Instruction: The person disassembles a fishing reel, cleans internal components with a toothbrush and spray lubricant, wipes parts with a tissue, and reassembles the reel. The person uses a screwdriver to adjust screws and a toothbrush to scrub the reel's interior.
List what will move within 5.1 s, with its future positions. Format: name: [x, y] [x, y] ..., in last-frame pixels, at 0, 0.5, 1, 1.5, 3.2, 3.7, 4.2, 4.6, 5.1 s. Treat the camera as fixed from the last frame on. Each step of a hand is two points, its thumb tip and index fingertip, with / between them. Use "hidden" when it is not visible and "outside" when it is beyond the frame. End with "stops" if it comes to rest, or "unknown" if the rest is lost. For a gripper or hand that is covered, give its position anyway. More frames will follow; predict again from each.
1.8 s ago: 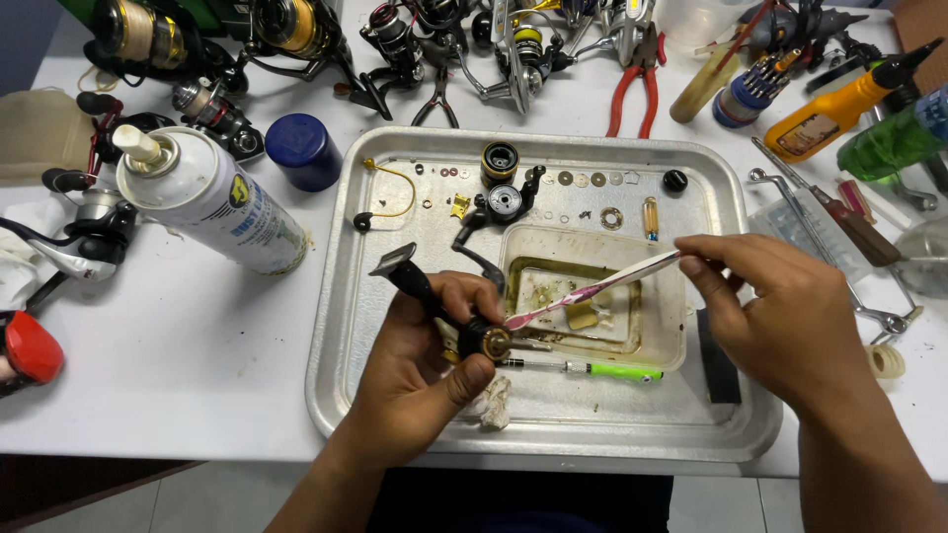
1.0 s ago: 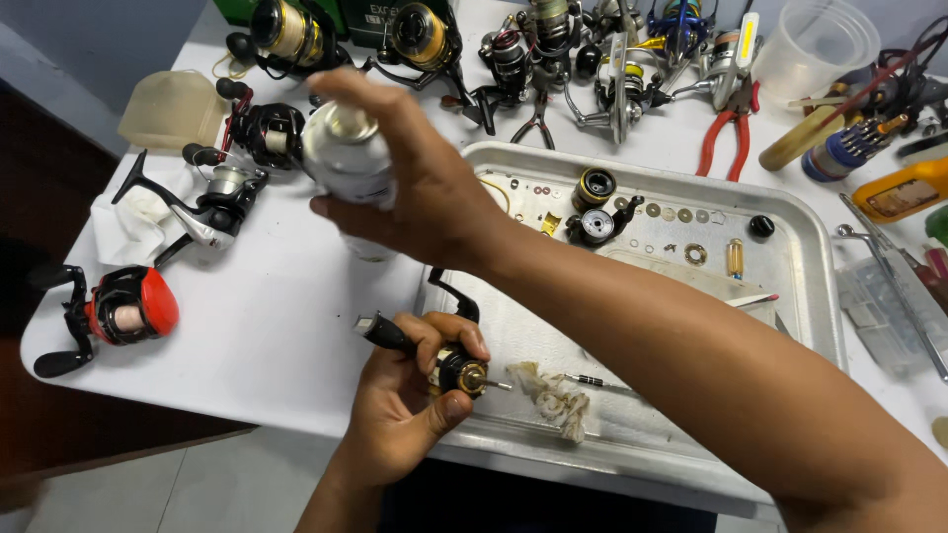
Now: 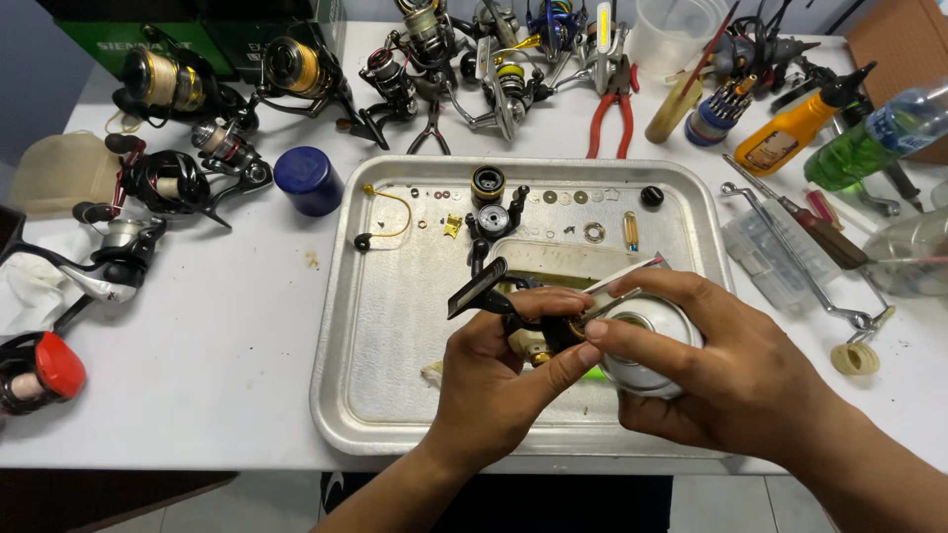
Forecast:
black and gold spinning reel body: [548, 329] [535, 327] [531, 325] [521, 322] [459, 342] [462, 330] [458, 321] [399, 312] [414, 342]
white aerosol spray can: [646, 346] [634, 341] [632, 340] [629, 341] [352, 110] [228, 210] [239, 224] stops
left hand: [595, 348]/[581, 307] [583, 345]/[573, 306] [580, 344]/[569, 302] [571, 340]/[557, 301] [500, 355]/[480, 337] [486, 346]/[484, 323] [484, 336]/[478, 318] [441, 313]/[397, 298] [399, 342]/[405, 324]
right hand: [615, 397]/[602, 330] [612, 386]/[586, 318] [611, 385]/[583, 315] [611, 379]/[581, 315] [275, 170]/outside [209, 253]/[166, 152] [190, 263]/[143, 132] [518, 181]/[515, 130] [482, 430]/[440, 402]

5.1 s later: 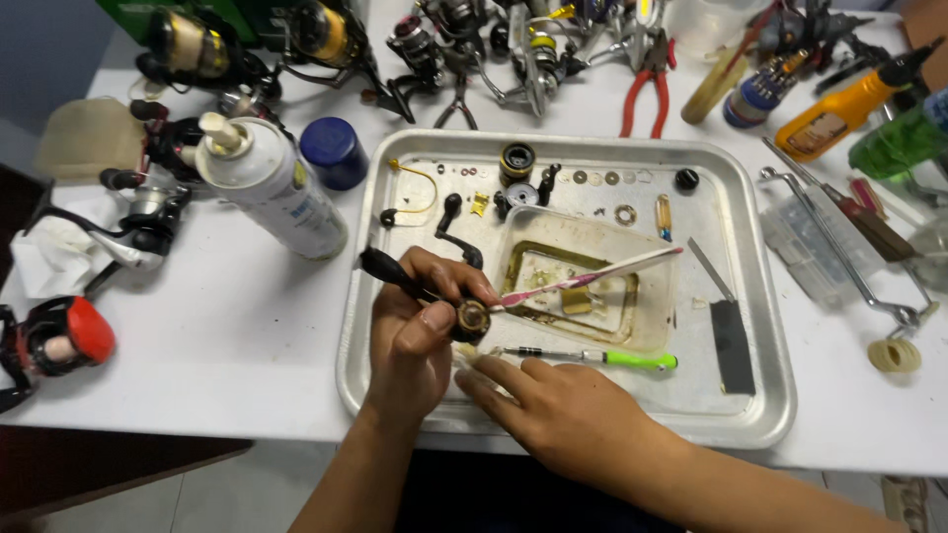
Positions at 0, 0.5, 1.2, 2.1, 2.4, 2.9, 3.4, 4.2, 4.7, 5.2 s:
black and gold spinning reel body: [456, 314] [445, 316] [529, 330] [530, 331] [532, 333] stops
crumpled stained tissue: [468, 354] [479, 372] [433, 369] stops
narrow dark sandpaper strip: [709, 269] [709, 269] [715, 251] [581, 318] hidden hidden hidden hidden hidden hidden
left hand: [443, 313]/[446, 296] [466, 341]/[441, 304] [562, 359]/[521, 322] [552, 357]/[523, 323] [553, 357]/[525, 324] [550, 360]/[524, 327] [550, 359]/[521, 330] [554, 361]/[523, 331] stops
right hand: [512, 408]/[471, 377] [531, 376]/[512, 358] [735, 276]/[745, 279] [611, 323]/[597, 313] [589, 326]/[584, 325] [568, 331]/[568, 329] [569, 328]/[575, 331] [577, 334]/[579, 329] [574, 330]/[575, 338] [572, 328]/[575, 338]

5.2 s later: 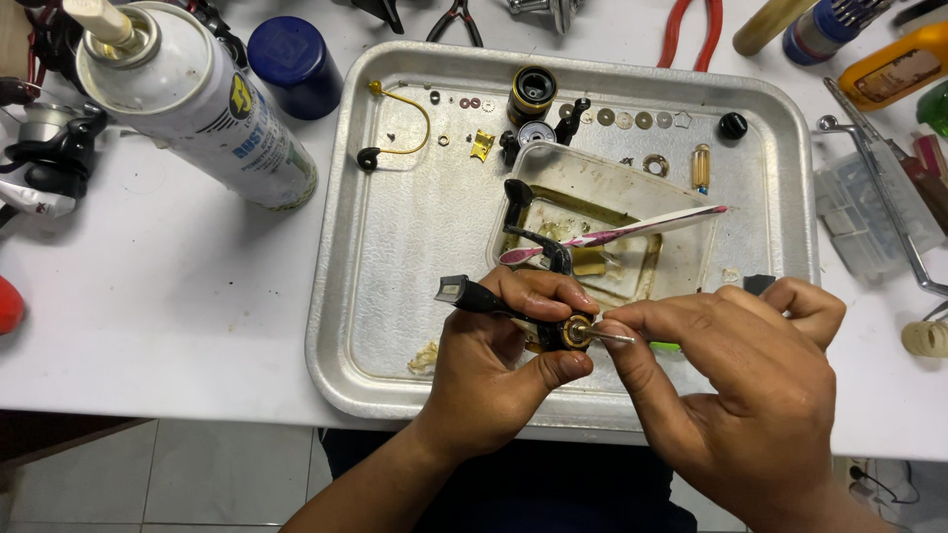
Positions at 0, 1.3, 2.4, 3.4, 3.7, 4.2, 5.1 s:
black and gold spinning reel body: [555, 332] [556, 345] [567, 368] [571, 379] stops
left hand: [590, 361]/[551, 319] [599, 371]/[557, 335] [604, 404]/[579, 350] [607, 419]/[590, 362] [607, 424]/[591, 366] [601, 420]/[587, 363] [605, 423]/[582, 364]
right hand: [609, 320]/[611, 332] [648, 342]/[614, 331] [661, 366]/[623, 349] [674, 382]/[624, 366] [695, 370]/[630, 368] [668, 379]/[611, 365] [671, 378]/[626, 364]

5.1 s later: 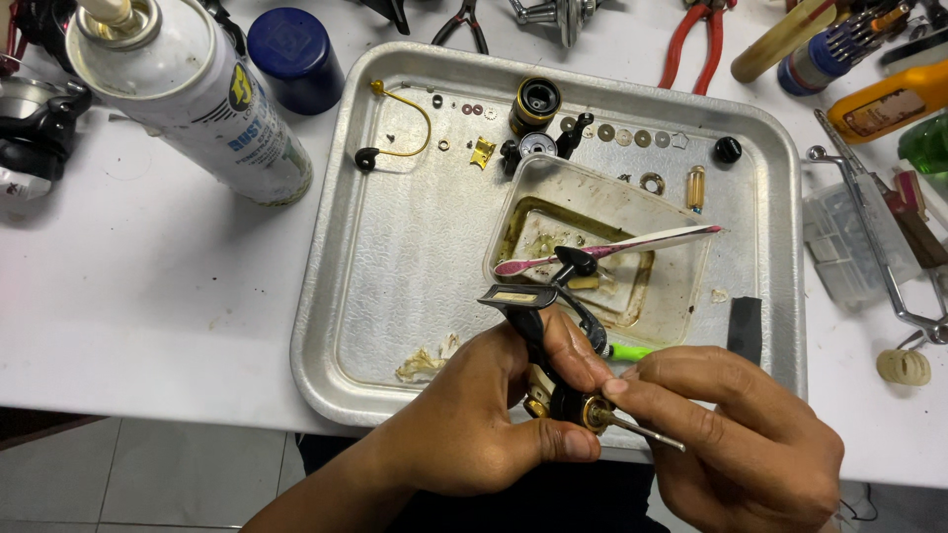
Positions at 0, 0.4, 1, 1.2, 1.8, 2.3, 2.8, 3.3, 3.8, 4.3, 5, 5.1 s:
black and gold spinning reel body: [567, 404] [567, 406] [563, 415] [557, 407] [571, 417] [583, 425] [567, 412] [570, 410] [573, 416] [564, 408] stops
left hand: [599, 447]/[578, 385] [597, 446]/[578, 385] [590, 463]/[567, 406] [568, 445]/[573, 385] [583, 465]/[571, 404] [622, 471]/[565, 433] [609, 458]/[548, 419] [614, 460]/[555, 415] [612, 465]/[558, 421] [593, 461]/[541, 392] [602, 446]/[550, 391] [602, 440]/[551, 390]
right hand: [664, 402]/[621, 386] [665, 400]/[618, 386] [660, 415]/[616, 408] [648, 412]/[607, 398] [654, 415]/[625, 402] [638, 490]/[628, 424] [621, 440]/[629, 401] [624, 440]/[626, 403] [627, 454]/[631, 413] [644, 444]/[624, 416] [636, 446]/[624, 415] [636, 431]/[623, 409]

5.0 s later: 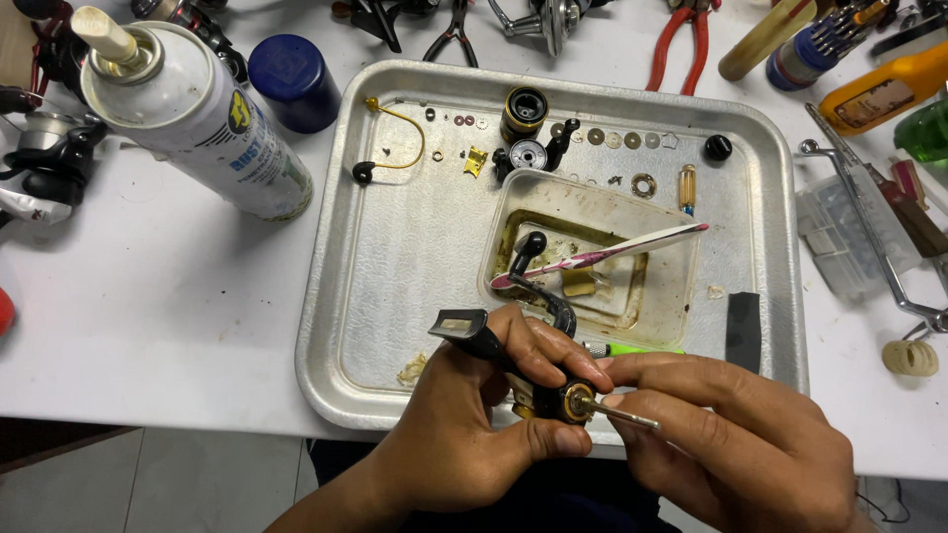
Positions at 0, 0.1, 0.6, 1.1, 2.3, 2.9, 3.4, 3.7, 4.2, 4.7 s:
black and gold spinning reel body: [552, 398] [551, 395] [552, 389] [551, 378] [555, 379] [554, 372] [562, 377] stops
left hand: [591, 435]/[539, 384] [591, 430]/[540, 382] [591, 423]/[540, 375] [597, 412]/[533, 375] [602, 411]/[550, 407] [602, 405]/[547, 394] [604, 413]/[552, 398] stops
right hand: [626, 436]/[613, 406] [626, 421]/[612, 399] [621, 416]/[611, 392] [616, 422]/[614, 393] [621, 425]/[616, 387] [615, 401]/[605, 384] [610, 415]/[604, 388] [611, 412]/[607, 388] [609, 413]/[605, 385] [602, 413]/[603, 392]

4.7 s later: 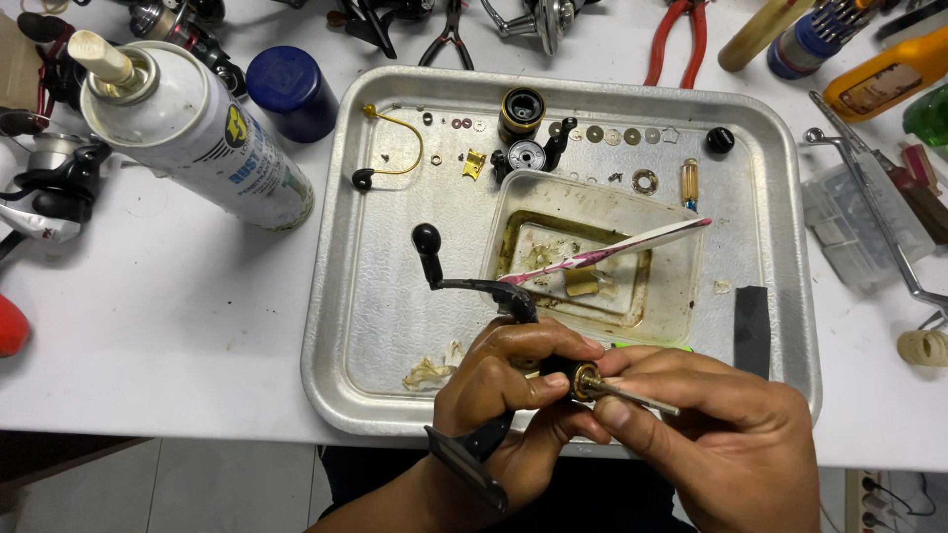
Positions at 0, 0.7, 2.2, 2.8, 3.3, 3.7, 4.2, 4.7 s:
black and gold spinning reel body: [558, 375] [561, 373] [566, 396] stops
left hand: [606, 414]/[547, 398] [601, 421]/[550, 393] [600, 460]/[545, 390] [601, 445]/[543, 390] [604, 448]/[548, 397] [607, 442]/[552, 400] [607, 426]/[554, 406] [609, 434]/[558, 408]
right hand: [602, 414]/[602, 392] [601, 406]/[611, 397] [650, 409]/[641, 392] [640, 423]/[620, 412] [638, 416]/[622, 405] [630, 409]/[617, 404] [610, 411]/[620, 394] [607, 410]/[617, 398]

